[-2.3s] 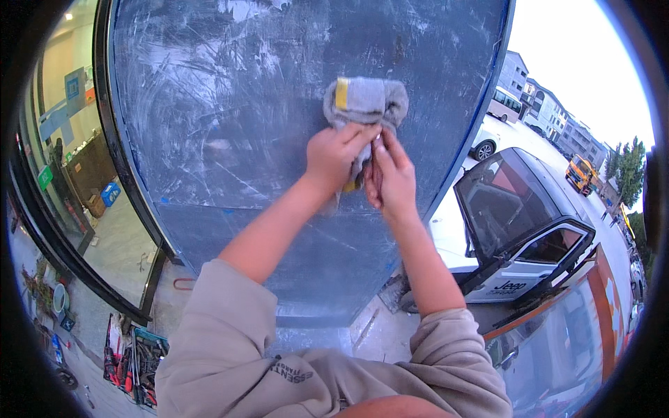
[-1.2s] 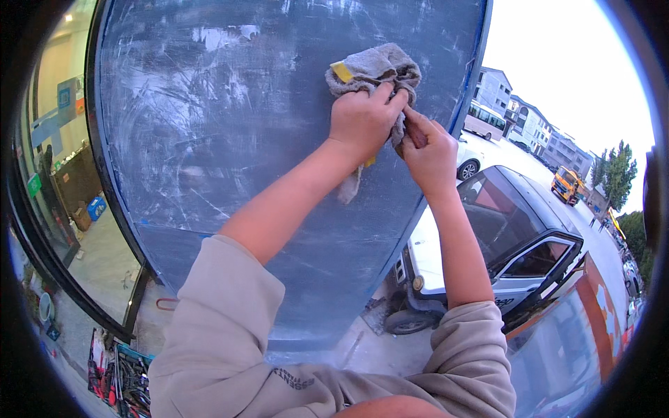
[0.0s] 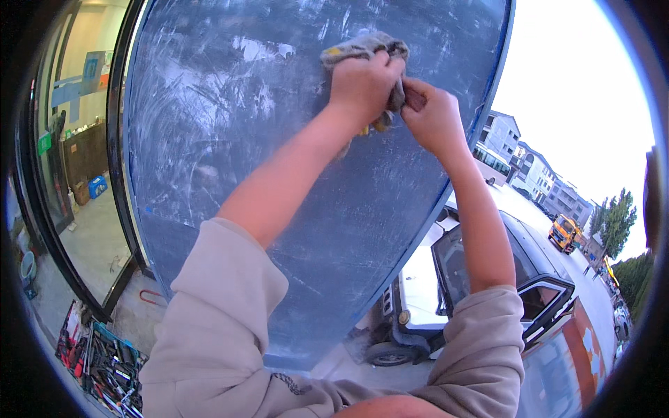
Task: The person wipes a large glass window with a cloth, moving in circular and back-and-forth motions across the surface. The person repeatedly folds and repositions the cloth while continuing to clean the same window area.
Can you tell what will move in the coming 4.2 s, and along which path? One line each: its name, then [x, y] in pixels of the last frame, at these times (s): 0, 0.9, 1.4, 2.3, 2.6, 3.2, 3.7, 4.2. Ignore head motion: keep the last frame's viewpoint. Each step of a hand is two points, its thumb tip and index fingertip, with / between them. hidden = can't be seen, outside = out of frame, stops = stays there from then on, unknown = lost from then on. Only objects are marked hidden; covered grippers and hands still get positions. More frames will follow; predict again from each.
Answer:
grey and yellow cloth wrapped around a scraper: [373, 54] [350, 51] [355, 62] [371, 116] [387, 67] [401, 110] [411, 90] [414, 105]
left hand: [387, 82]/[392, 76] [360, 70]/[370, 66] [360, 83]/[369, 79] [374, 146]/[379, 143] [389, 100]/[395, 95] [402, 141]/[408, 137] [410, 121]/[418, 115] [415, 134]/[420, 130]
right hand: [406, 112]/[397, 88] [372, 106]/[370, 80] [364, 121]/[367, 92] [364, 181]/[376, 152] [382, 134]/[393, 103] [393, 174]/[406, 146] [407, 154]/[416, 123] [409, 168]/[419, 140]

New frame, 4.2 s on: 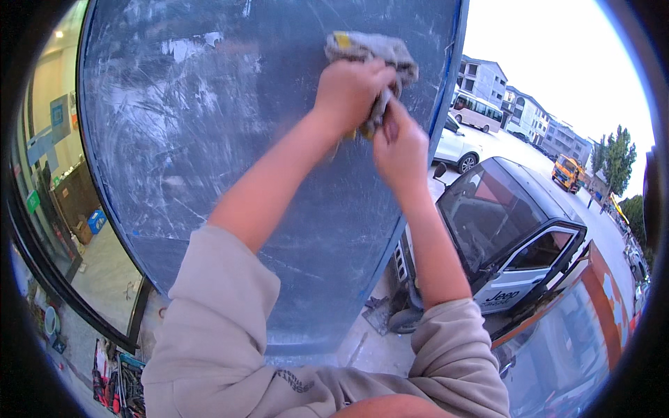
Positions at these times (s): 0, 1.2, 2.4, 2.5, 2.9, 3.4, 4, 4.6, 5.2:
grey and yellow cloth wrapped around a scraper: [374, 55] [397, 149] [406, 142] [408, 131] [438, 99] [385, 201] [372, 208] [339, 233] [272, 195]
left hand: [383, 88]/[388, 82] [400, 177]/[405, 174] [407, 166]/[413, 162] [408, 159]/[415, 155] [427, 108]/[428, 107] [382, 229]/[388, 223] [372, 233]/[377, 228] [338, 257]/[344, 251] [273, 226]/[275, 216]
right hand: [384, 128]/[388, 94] [393, 206]/[404, 180] [402, 200]/[411, 174] [403, 194]/[413, 167] [422, 149]/[432, 123] [376, 254]/[387, 231] [371, 259]/[379, 233] [342, 278]/[347, 257] [275, 248]/[274, 231]

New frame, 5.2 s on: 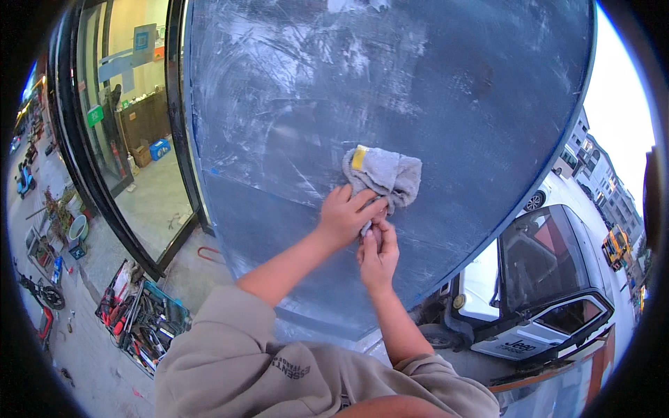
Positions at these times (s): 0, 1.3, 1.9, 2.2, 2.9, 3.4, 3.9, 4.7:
grey and yellow cloth wrapped around a scraper: [384, 178] [375, 90] [382, 118] [383, 90] [386, 87] [393, 66] [395, 71] [394, 25]
left hand: [375, 208]/[383, 199] [367, 121]/[372, 115] [371, 139]/[381, 132] [374, 119]/[384, 109] [374, 113]/[382, 104] [384, 93]/[392, 86] [387, 95]/[393, 90] [403, 58]/[403, 45]
right hand: [370, 230]/[374, 213] [349, 147]/[356, 135] [350, 172]/[358, 157] [356, 153]/[365, 132] [359, 142]/[365, 123] [369, 130]/[377, 106] [374, 132]/[381, 108] [437, 98]/[427, 61]

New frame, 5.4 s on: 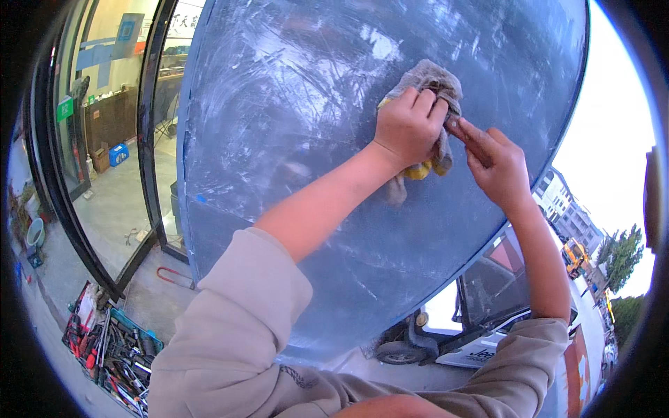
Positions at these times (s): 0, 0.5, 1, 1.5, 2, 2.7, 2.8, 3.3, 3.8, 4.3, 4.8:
grey and yellow cloth wrapped around a scraper: [431, 92] [408, 79] [386, 65] [378, 81] [375, 91] [376, 75] [374, 96] [368, 79] [364, 77] [388, 97] [380, 81]
left hand: [430, 115]/[436, 100] [411, 112]/[416, 96] [386, 97]/[393, 80] [372, 103]/[382, 92] [369, 108]/[379, 101] [367, 101]/[379, 91] [367, 117]/[380, 107] [361, 96]/[371, 84] [358, 96]/[368, 84] [376, 117]/[386, 111] [369, 101]/[380, 92]
right hand: [471, 145]/[459, 117] [450, 140]/[434, 112] [420, 132]/[407, 99] [395, 149]/[395, 112] [382, 155]/[388, 117] [375, 149]/[382, 112] [377, 165]/[382, 130] [379, 144]/[377, 108] [373, 147]/[374, 111] [374, 170]/[390, 131] [373, 154]/[383, 113]

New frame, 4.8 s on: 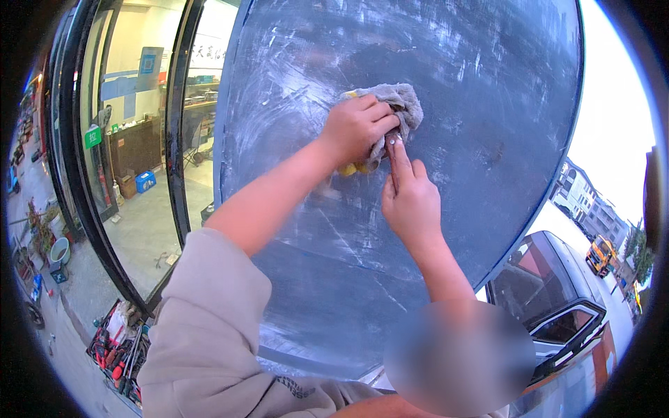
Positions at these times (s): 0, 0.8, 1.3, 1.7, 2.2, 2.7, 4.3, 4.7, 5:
grey and yellow cloth wrapped around a scraper: [391, 108] [359, 62] [353, 113] [343, 238] [381, 276] [353, 279] [364, 232] [361, 255] [354, 271]
left hand: [384, 127]/[392, 118] [357, 78]/[365, 65] [347, 137]/[356, 121] [335, 268]/[345, 251] [364, 316]/[360, 301] [359, 304]/[352, 301] [368, 271]/[357, 279] [365, 286]/[358, 291] [359, 297]/[351, 306]
right hand: [391, 175]/[397, 138] [378, 114]/[372, 81] [359, 187]/[362, 146] [346, 291]/[355, 269] [362, 326]/[381, 309] [341, 328]/[350, 315] [349, 294]/[355, 283] [350, 303]/[361, 293] [342, 315]/[347, 309]

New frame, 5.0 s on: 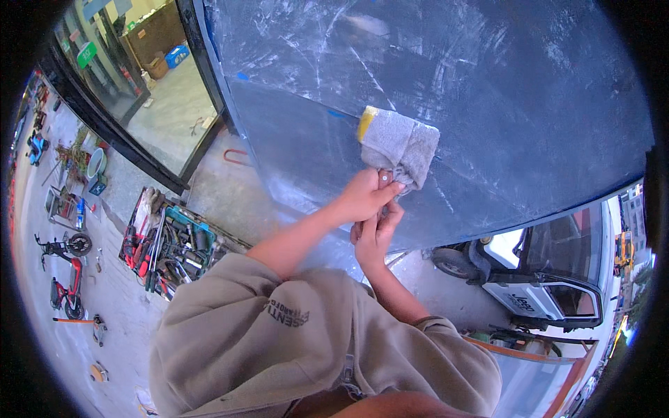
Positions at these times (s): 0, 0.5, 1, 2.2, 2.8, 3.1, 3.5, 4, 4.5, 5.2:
grey and yellow cloth wrapped around a scraper: [399, 145] [407, 119] [412, 147] [440, 88] [468, 77] [420, 132] [405, 138] [409, 131] [402, 74] [368, 109]
left hand: [400, 183]/[387, 192] [412, 163]/[395, 173] [414, 189]/[400, 195] [439, 147]/[413, 154] [458, 137]/[430, 141] [421, 180]/[401, 188] [412, 177]/[396, 187] [419, 171]/[407, 179] [406, 127]/[395, 133] [376, 149]/[369, 159]
right hand: [372, 203]/[382, 195] [382, 188]/[394, 178] [387, 211]/[398, 202] [405, 168]/[416, 157] [423, 156]/[429, 148] [390, 199]/[399, 193] [384, 202]/[392, 194] [391, 196]/[400, 187] [370, 152]/[382, 143] [347, 175]/[357, 167]

